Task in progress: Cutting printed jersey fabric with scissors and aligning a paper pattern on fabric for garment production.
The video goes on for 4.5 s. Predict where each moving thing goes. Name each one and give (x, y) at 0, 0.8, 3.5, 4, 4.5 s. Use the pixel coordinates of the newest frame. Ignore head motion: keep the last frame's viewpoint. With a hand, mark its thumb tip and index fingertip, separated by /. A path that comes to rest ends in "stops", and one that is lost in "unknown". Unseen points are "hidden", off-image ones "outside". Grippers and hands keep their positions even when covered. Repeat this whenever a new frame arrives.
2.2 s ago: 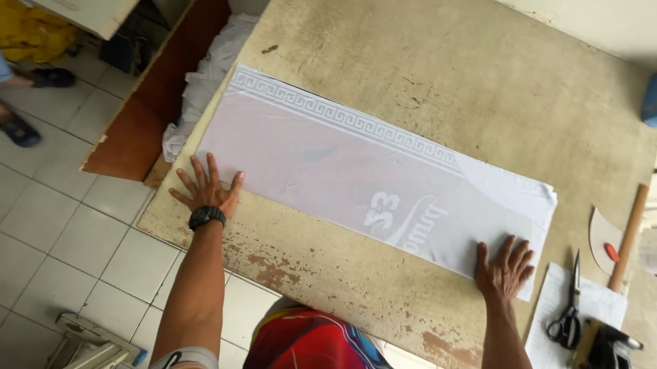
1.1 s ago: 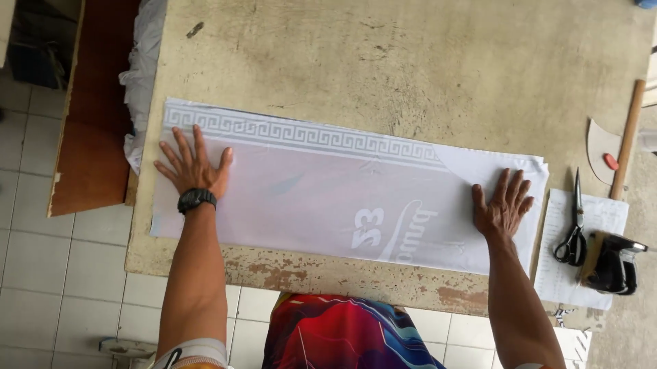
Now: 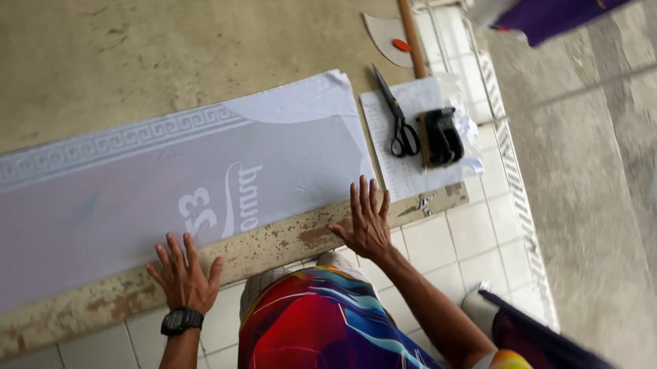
left hand: (222, 262)/(188, 237) outside unknown
right hand: (327, 229)/(351, 188) (280, 321)/(263, 327) (344, 319)/(337, 308) (317, 291)/(306, 283) (224, 261)/(210, 249)

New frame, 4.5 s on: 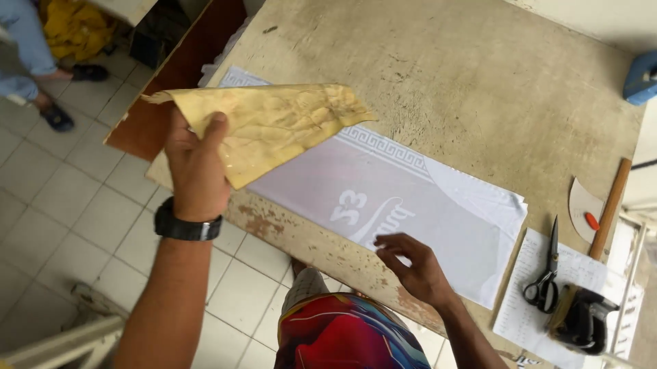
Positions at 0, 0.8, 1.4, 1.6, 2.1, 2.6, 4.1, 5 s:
wrinkled yellow paper pattern: (267, 125) (319, 128) (361, 176) (361, 186) (365, 188) (417, 194) (389, 208) (385, 209)
left hand: (224, 116)/(212, 95) (337, 178)/(343, 172) (297, 143)/(291, 125) (304, 144)/(296, 125) (278, 125)/(300, 121) (332, 133)/(320, 137) (303, 197)/(295, 195) (300, 194)/(293, 196)
right hand: (378, 256)/(374, 240) (360, 165)/(355, 163) (428, 243)/(439, 249) (430, 265)/(455, 265) (499, 269)/(497, 258) (576, 260)/(571, 263) (485, 288)/(485, 293) (482, 290)/(484, 299)

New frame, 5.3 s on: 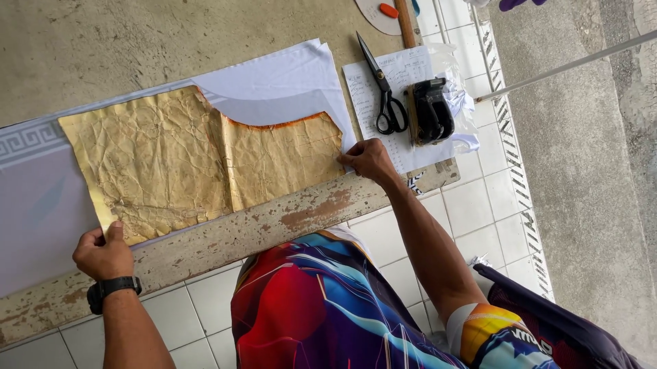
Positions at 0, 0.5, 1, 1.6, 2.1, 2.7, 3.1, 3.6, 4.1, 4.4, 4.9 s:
wrinkled yellow paper pattern: (200, 164) (211, 156) (208, 159) (202, 157) (206, 157) (199, 165) stops
black tape dispenser: (430, 111) (430, 111) (430, 111) (430, 111) (430, 111) (430, 111) (430, 110) (437, 110) (283, 142) (211, 142) (198, 146)
left hand: (116, 222)/(111, 231) (129, 219)/(116, 225) (128, 224)/(120, 228) (220, 184)/(214, 171) (246, 179)/(228, 163) (267, 192)/(226, 163) stops
right hand: (338, 159)/(346, 166) (331, 168)/(332, 161) (327, 173)/(332, 160) (324, 174)/(330, 160) (328, 173)/(334, 159) (402, 127)/(419, 115) (415, 126)/(447, 114) (421, 129)/(454, 113) (292, 167)/(298, 125) (226, 163)/(215, 126) (219, 158)/(218, 116)

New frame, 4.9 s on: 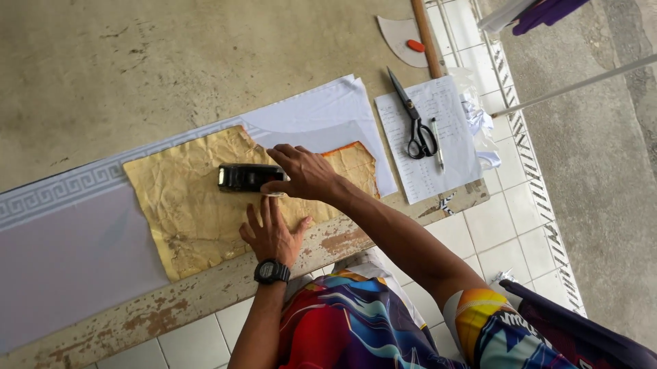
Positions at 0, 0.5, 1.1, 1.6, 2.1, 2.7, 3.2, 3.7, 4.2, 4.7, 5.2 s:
orange-red tailor's chalk: (415, 45) (410, 43) (439, 85) (402, 188) (388, 182) (384, 180) (390, 164) (382, 164) (382, 163) (388, 139) (379, 145)
left hand: (309, 219)/(272, 196) (308, 215)/(273, 196) (358, 188)/(354, 177) (371, 195)/(364, 181) (371, 196)/(377, 194) (371, 197)/(378, 196) (372, 197)/(371, 180) (375, 196)/(370, 180) (373, 195)/(372, 171) (371, 195)/(371, 164) (369, 184)/(374, 159)
right hand: (272, 189)/(271, 151) (412, 56)/(407, 45) (440, 87)/(432, 82) (401, 195)/(399, 188) (385, 191)/(381, 178) (382, 185)/(377, 175) (384, 165)/(384, 154) (377, 165)/(378, 157) (377, 164)/(379, 156) (386, 140)/(383, 131) (375, 146)/(368, 139)

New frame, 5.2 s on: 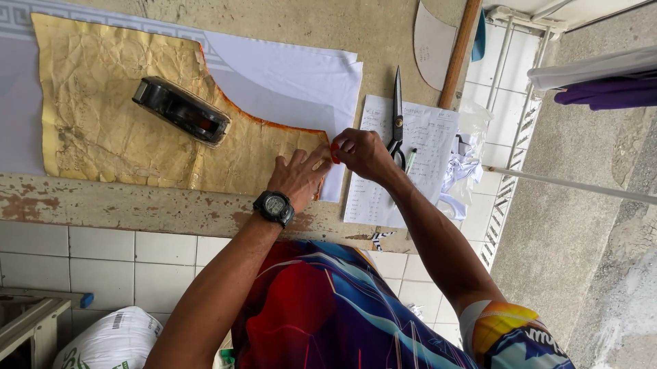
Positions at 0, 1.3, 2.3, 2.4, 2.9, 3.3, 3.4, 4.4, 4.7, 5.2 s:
orange-red tailor's chalk: (335, 153) (330, 142) (301, 85) (283, 80) (215, 58) (209, 66) (207, 62) outside (219, 71) (209, 78)
left hand: (311, 184)/(330, 162) (313, 180)/(329, 155) (204, 73)/(200, 68) (210, 71)/(200, 64) (215, 76)/(198, 50) (219, 78)/(200, 47) (219, 78)/(200, 48) (218, 84)/(198, 52) (215, 77)/(194, 47) (216, 76)/(199, 50)
right hand: (334, 151)/(332, 140) (327, 137)/(328, 128) (304, 84)/(301, 69) (284, 81)/(280, 68) (216, 56)/(212, 49) (206, 60)/(204, 55) (206, 58)/(205, 52) (203, 3)/outside (223, 82)/(226, 76) (213, 89)/(214, 87)

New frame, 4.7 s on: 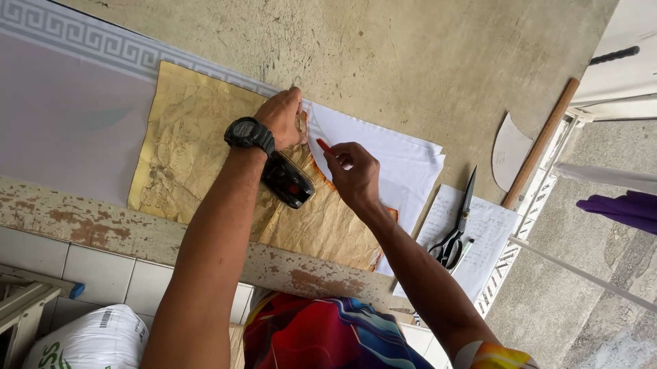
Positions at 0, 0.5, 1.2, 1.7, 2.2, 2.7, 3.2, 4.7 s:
orange-red tailor's chalk: (323, 146) (309, 148) (333, 177) (329, 182) (352, 196) (408, 218) (397, 215) (441, 238)
left hand: (307, 139)/(298, 112) (303, 135)/(298, 112) (331, 220)/(338, 202) (340, 225)/(341, 200) (351, 228)/(351, 202) (351, 227)/(351, 203) (391, 243)/(391, 224) (254, 250)/(246, 232)
right hand: (324, 155)/(329, 151) (311, 158)/(312, 156) (337, 180)/(334, 171) (332, 186)/(330, 182) (357, 199)/(353, 195) (408, 213)/(402, 212) (399, 210)/(393, 207) (334, 241)/(346, 220)

